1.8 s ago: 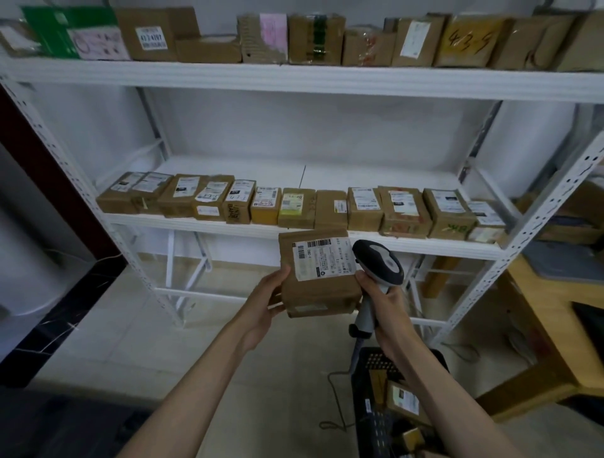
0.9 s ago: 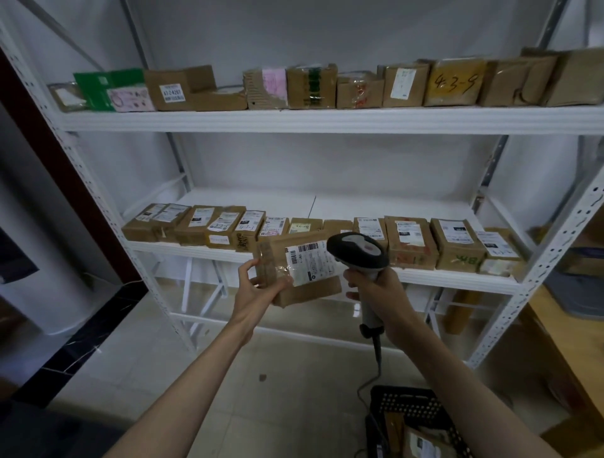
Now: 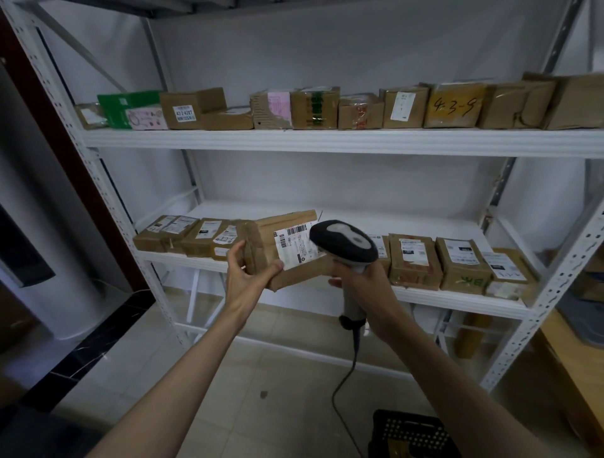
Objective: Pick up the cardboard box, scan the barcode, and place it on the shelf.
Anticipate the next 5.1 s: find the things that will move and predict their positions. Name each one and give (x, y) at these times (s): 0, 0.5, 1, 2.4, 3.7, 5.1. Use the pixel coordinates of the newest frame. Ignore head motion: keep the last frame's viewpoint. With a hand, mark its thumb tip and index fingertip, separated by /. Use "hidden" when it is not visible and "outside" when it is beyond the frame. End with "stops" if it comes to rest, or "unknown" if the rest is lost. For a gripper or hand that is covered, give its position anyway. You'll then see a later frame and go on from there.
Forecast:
handheld barcode scanner: (348, 260) (331, 160) (304, 71) outside (283, 12) (320, 84)
large brown cardboard box: (286, 249) (255, 151) (212, 52) outside outside outside
left hand: (283, 263)/(248, 239) (230, 154)/(234, 163) (231, 72)/(152, 56) outside outside (285, 8)/outside
right hand: (329, 266)/(332, 242) (311, 163)/(314, 149) (276, 75)/(274, 70) outside (264, 14)/(263, 10) (304, 87)/(304, 89)

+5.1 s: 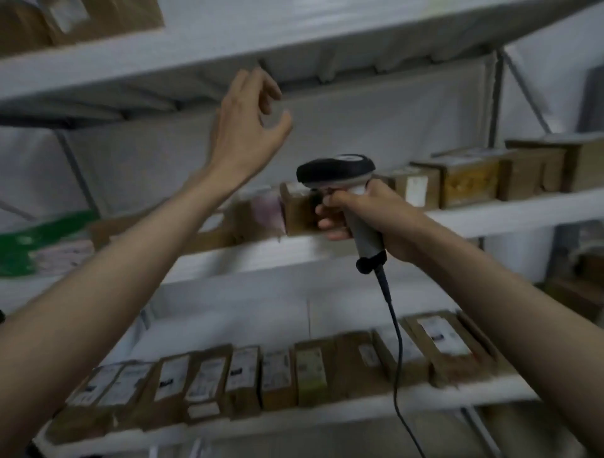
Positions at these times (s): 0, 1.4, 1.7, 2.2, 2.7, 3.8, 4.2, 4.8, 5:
handheld barcode scanner: (347, 194) outside outside outside outside outside outside outside outside
flat brown cardboard box: hidden outside outside outside outside outside outside (381, 439) (376, 432)
left hand: (286, 111)/(274, 99) outside outside outside outside outside outside outside outside/(344, 450)
right hand: (326, 200)/(321, 200) outside outside outside outside outside outside outside outside

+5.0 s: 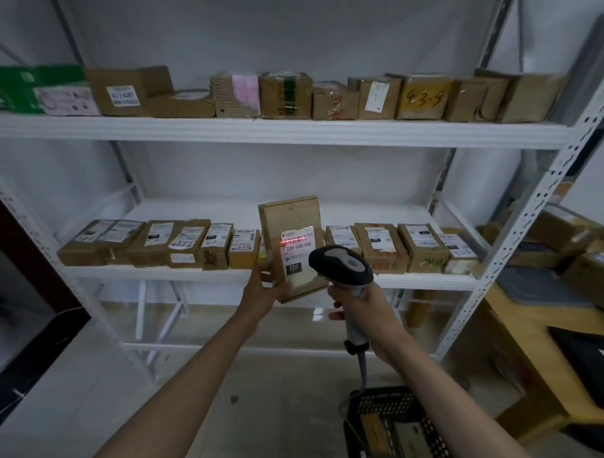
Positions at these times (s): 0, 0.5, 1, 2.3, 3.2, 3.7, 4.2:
handheld barcode scanner: (346, 283) (363, 229) (317, 30) outside outside outside (361, 74)
flat brown cardboard box: (293, 248) (287, 204) outside outside outside outside hidden
left hand: (293, 280)/(275, 267) (283, 243)/(271, 234) (218, 50)/(188, 37) outside outside outside (318, 71)/(318, 63)
right hand: (329, 289)/(328, 275) (345, 231)/(344, 220) (292, 36)/outside outside outside outside (341, 75)/(340, 73)

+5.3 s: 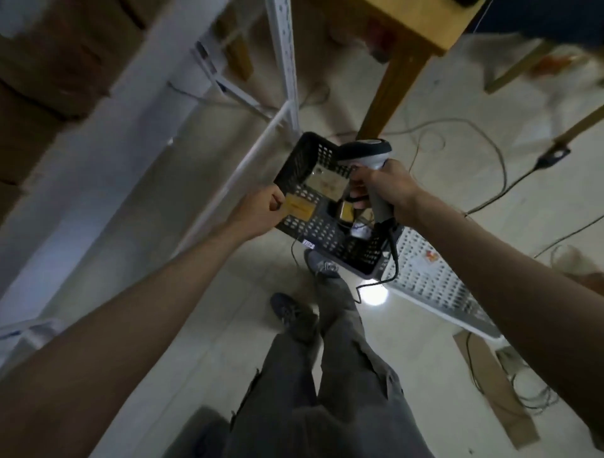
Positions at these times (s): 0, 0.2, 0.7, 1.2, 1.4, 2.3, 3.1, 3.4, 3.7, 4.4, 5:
handheld barcode scanner: (368, 170) (353, 183) (327, 204) (331, 214) (335, 213) (327, 219) outside outside hidden hidden hidden
small yellow-taped cardboard box: (298, 207) (298, 207) (298, 207) (303, 209) (303, 209) (246, 239) outside hidden hidden hidden hidden
left hand: (286, 209)/(283, 206) (297, 210)/(297, 205) (302, 218)/(298, 205) (293, 218)/(303, 196) (296, 220)/(301, 200) (253, 253)/(205, 221) unknown
right hand: (355, 177)/(353, 181) (343, 188)/(343, 192) (318, 205)/(318, 205) (323, 213)/(322, 214) (327, 213)/(325, 213) (313, 231)/(309, 228) outside outside unknown

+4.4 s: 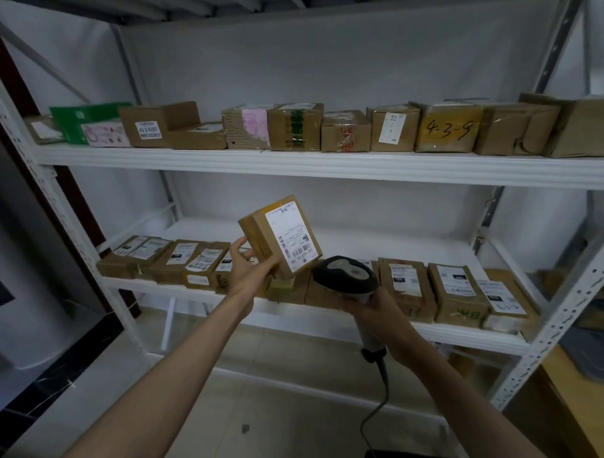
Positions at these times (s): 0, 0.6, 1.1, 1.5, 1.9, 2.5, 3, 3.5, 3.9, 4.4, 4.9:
handheld barcode scanner: (351, 291) (344, 283) (339, 195) (333, 61) outside outside outside outside (386, 85) (472, 262) outside
small yellow-taped cardboard box: (281, 237) (268, 229) (269, 185) (249, 44) outside outside outside outside outside hidden hidden
left hand: (285, 253)/(250, 236) (269, 247)/(235, 228) (241, 193)/(235, 193) (206, 47)/(208, 73) outside outside outside outside (330, 63)/(323, 40) (421, 265)/(423, 259) (442, 437)/(444, 434)
right hand: (339, 299)/(340, 280) (336, 296)/(334, 282) (317, 205)/(321, 179) (303, 68)/(319, 34) outside outside outside outside (361, 91)/(364, 82) (449, 262)/(449, 255) outside

